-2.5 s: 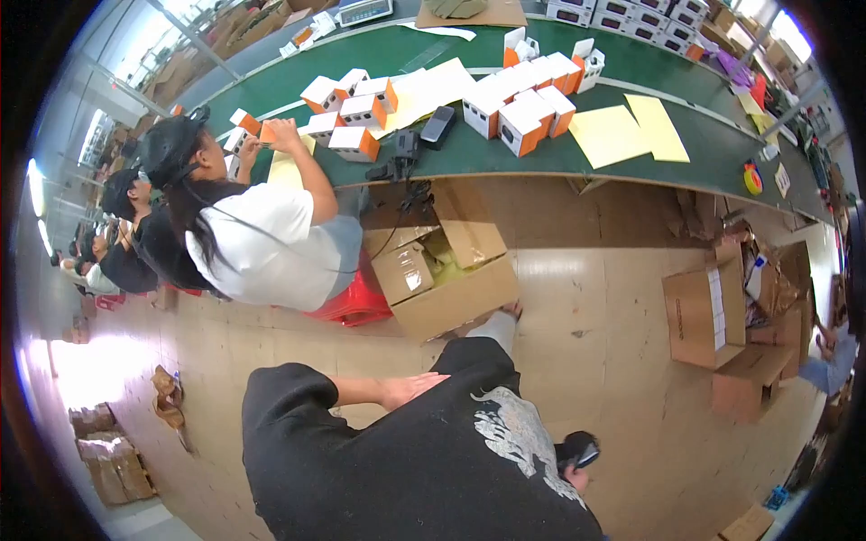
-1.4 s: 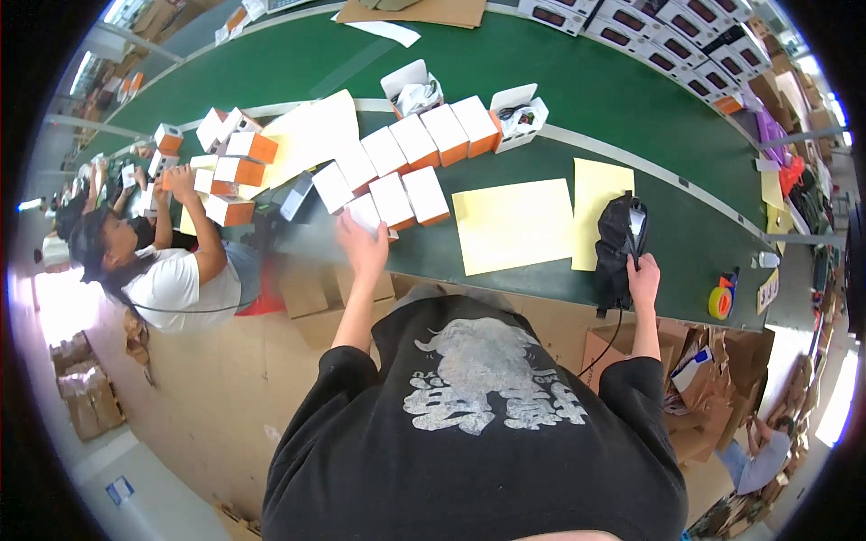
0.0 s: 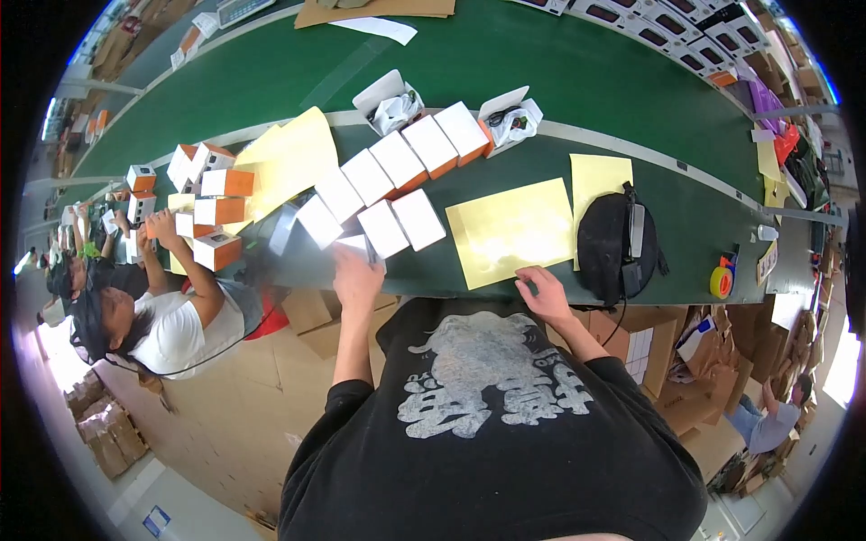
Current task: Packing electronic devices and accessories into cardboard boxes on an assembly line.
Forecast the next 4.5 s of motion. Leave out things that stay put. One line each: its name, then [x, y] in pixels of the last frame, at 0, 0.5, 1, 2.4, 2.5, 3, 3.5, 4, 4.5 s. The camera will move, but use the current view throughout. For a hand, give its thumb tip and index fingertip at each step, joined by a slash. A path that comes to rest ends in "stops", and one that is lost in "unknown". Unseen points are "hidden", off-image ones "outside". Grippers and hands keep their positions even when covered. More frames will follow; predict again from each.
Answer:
white and orange box: [355, 252] [356, 254] [355, 254] [383, 269] stops
white and orange box: [509, 123] [509, 123] [508, 125] [504, 241] [503, 246] [504, 249] [510, 261] [511, 253] [507, 249]
coiled black cable: [516, 123] [516, 123] [503, 116] [508, 243] [510, 240] [518, 226] [526, 211] [534, 167] [534, 167]
white plastic bag: [511, 127] [511, 127] [512, 129] [517, 253] [518, 257] [517, 257] [508, 259] [518, 258] [513, 254]
left hand: [372, 265]/[334, 243] [372, 269]/[334, 245] [369, 270]/[333, 245] [490, 249]/[493, 233] [488, 253]/[491, 238] [485, 254]/[492, 235] [520, 234]/[531, 218] [497, 273]/[498, 244] [487, 259]/[495, 250]
right hand: [520, 284]/[520, 274] [530, 172]/[532, 149] [527, 140]/[532, 132] [523, 261]/[528, 256] [523, 262]/[528, 255] [524, 259]/[528, 259] [523, 261]/[526, 259] [535, 268]/[533, 260] [497, 264]/[504, 225]

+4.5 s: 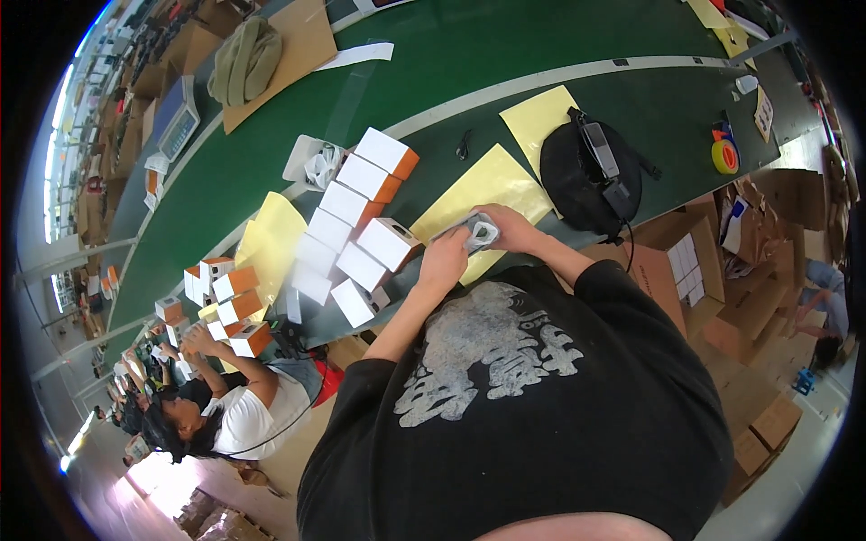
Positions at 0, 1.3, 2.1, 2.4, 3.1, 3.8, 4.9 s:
white and orange box: [467, 234] hidden hidden [449, 223] stops
white plastic bag: [482, 234] [473, 253] [441, 268] [518, 197] [473, 221] [478, 209] [478, 209]
green portable speaker: hidden [486, 241] [431, 272] [395, 262] [392, 261] [425, 263] [448, 298]
orange and black knob: hidden [488, 240] hidden hidden hidden [405, 262] [420, 277]
left hand: [464, 249]/[466, 238] [440, 269]/[438, 261] [464, 278]/[454, 234] [404, 292]/[362, 248] [396, 283]/[353, 247] [432, 284]/[393, 241] [424, 292]/[422, 263]
right hand: [483, 248]/[470, 210] [528, 210]/[478, 220] [491, 237]/[469, 219] [587, 169]/[565, 170] [468, 253]/[468, 236] [451, 285]/[438, 224] [445, 308]/[427, 250]

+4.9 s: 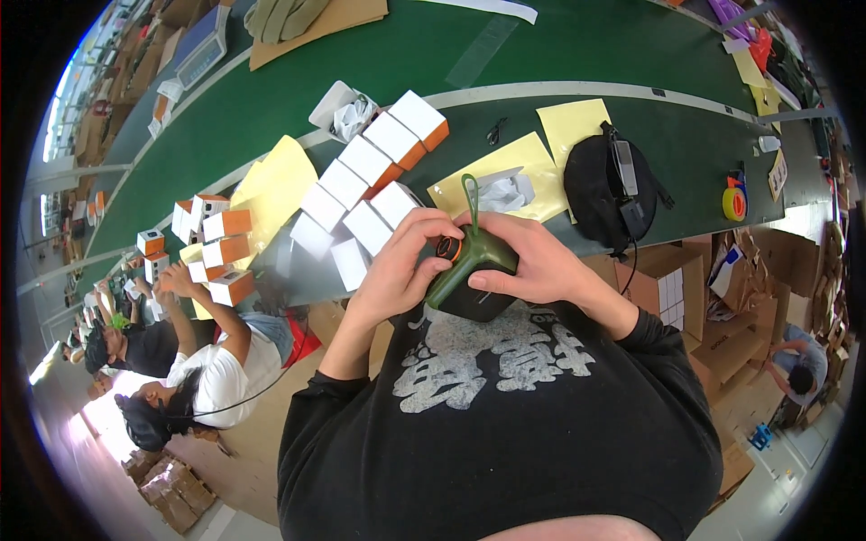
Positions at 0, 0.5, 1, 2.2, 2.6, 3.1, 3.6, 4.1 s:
green portable speaker: [472, 275] [468, 278] [472, 277] [470, 256] [486, 240] [493, 233] stops
orange and black knob: [448, 248] [444, 251] [385, 238] hidden hidden hidden hidden hidden
white and orange box: [395, 204] [395, 204] [395, 204] [395, 204] [395, 204] [390, 212] [408, 234] [426, 246]
left hand: [449, 263]/[453, 233] [452, 270]/[441, 239] [392, 244]/[398, 242] [439, 263]/[432, 243] [399, 252]/[394, 244] [390, 242]/[381, 231] [409, 240]/[402, 207] [419, 266]/[420, 223]
right hand: [471, 284]/[462, 220] [455, 293]/[452, 232] [449, 290]/[454, 241] [481, 272]/[469, 237] [502, 259]/[500, 226] [403, 235]/[396, 180] [439, 245]/[407, 195] [448, 265]/[423, 204]

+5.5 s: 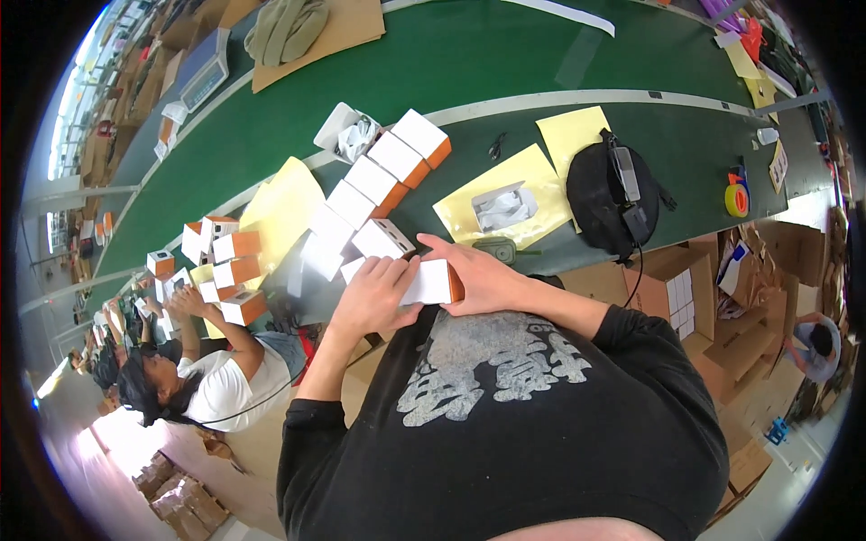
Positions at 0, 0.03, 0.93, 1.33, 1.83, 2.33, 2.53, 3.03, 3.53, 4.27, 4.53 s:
white and orange box: [430, 281] [431, 281] [434, 272] [435, 272] [438, 277] [433, 272] [435, 259] [435, 240] [440, 229] stops
coiled black cable: hidden hidden hidden hidden hidden hidden [437, 264] [441, 236] [453, 229] [470, 220] [480, 194]
white plastic bag: hidden hidden hidden hidden [426, 292] [426, 285] [437, 275] [445, 248] [445, 240] [445, 227] [449, 225]
left hand: [415, 306]/[416, 261] [415, 304]/[416, 261] [413, 299]/[415, 255] [423, 300]/[417, 253] [398, 281]/[404, 258] [405, 258]/[398, 258] [417, 242]/[407, 246] [426, 216]/[415, 220] [436, 205]/[423, 207] [419, 256]/[413, 247] [442, 251]/[435, 235]
right hand: [448, 305]/[421, 237] [448, 305]/[422, 235] [452, 299]/[425, 228] [452, 297]/[428, 220] [458, 301]/[428, 229] [456, 295]/[429, 225] [449, 274]/[438, 211] [463, 231]/[455, 202] [448, 242]/[444, 232] [466, 227]/[463, 217] [479, 191]/[483, 184]

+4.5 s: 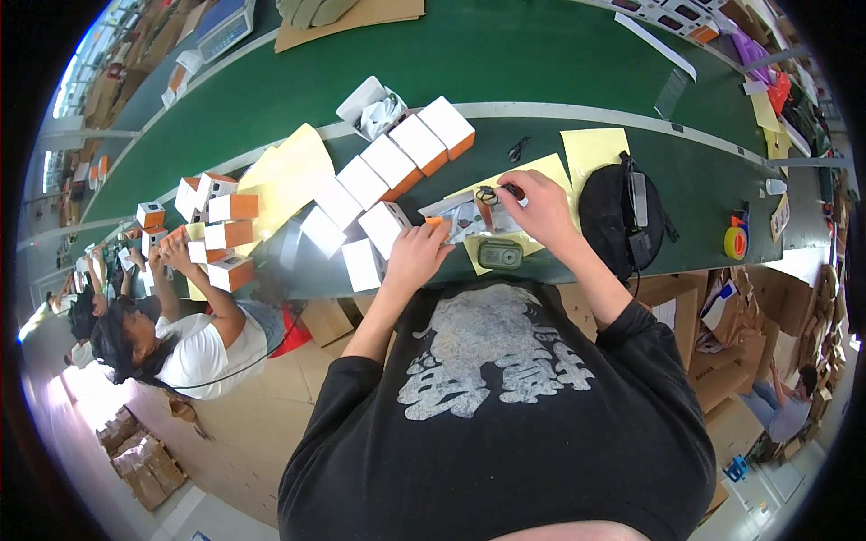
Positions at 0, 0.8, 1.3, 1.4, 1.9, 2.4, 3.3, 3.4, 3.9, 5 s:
coiled black cable: [498, 195] [468, 161] stops
white plastic bag: [463, 220] [457, 220] [465, 219] [464, 219] [456, 232] [442, 243] [451, 262] [455, 271] [457, 263] [446, 269]
green portable speaker: hidden hidden hidden hidden hidden hidden [454, 242] [457, 250] [475, 240] [442, 272]
left hand: [449, 245]/[445, 227] [434, 219]/[427, 219] [446, 230]/[440, 221] [442, 224]/[441, 220] [439, 235]/[444, 227] [410, 249]/[422, 236] [392, 266]/[411, 248] [395, 268]/[417, 252] [406, 313]/[409, 302] [442, 291]/[443, 251]
right hand: [501, 192]/[506, 186] [481, 254]/[468, 235] [496, 271]/[502, 262] [503, 274]/[506, 257] [490, 279]/[486, 242] [459, 251]/[460, 189] [453, 268]/[438, 195] [453, 275]/[436, 211] [467, 265]/[480, 205] [468, 299]/[471, 240]

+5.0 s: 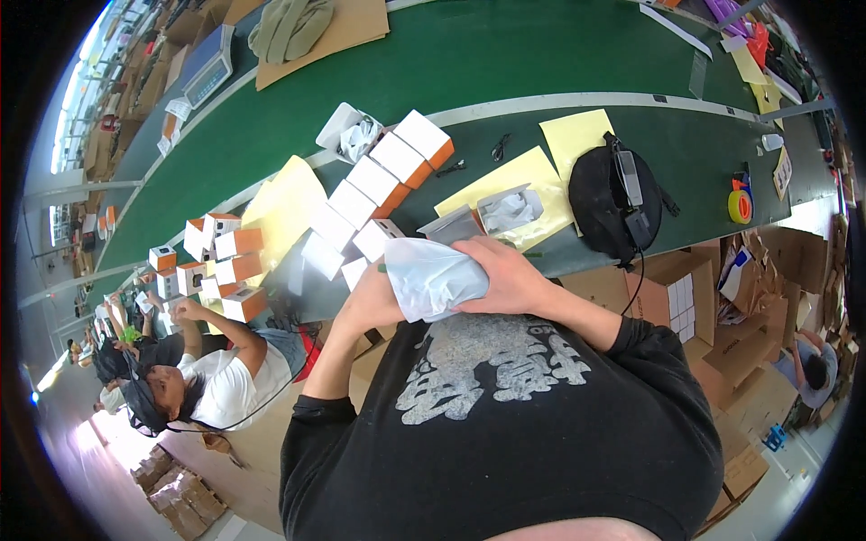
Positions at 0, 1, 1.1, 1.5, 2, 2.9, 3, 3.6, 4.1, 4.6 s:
white plastic bag: [433, 277] [433, 286] [436, 278] [491, 316] [445, 242] [449, 231] stops
green portable speaker: [430, 280] [415, 287] [416, 278] [335, 271] [355, 267] [449, 279] [458, 275] [466, 286] [449, 285] [560, 244]
orange and black knob: hidden hidden hidden hidden hidden [425, 284] [439, 276] [452, 286] [437, 297] [425, 305]
left hand: [433, 299]/[429, 260] [417, 308]/[399, 268] [409, 301]/[394, 268] [313, 297]/[323, 263] [328, 294]/[337, 259] [448, 305]/[429, 260] [446, 299]/[434, 260] [450, 300]/[453, 276] [404, 298]/[392, 271] [418, 294]/[429, 294]
right hand: [460, 303]/[455, 245] [487, 284]/[494, 273] [495, 273]/[502, 268] [517, 296]/[501, 277] [463, 251]/[463, 243] [460, 307]/[440, 250] [466, 304]/[454, 247] [468, 313]/[451, 263] [469, 303]/[453, 258] [560, 264]/[570, 225]

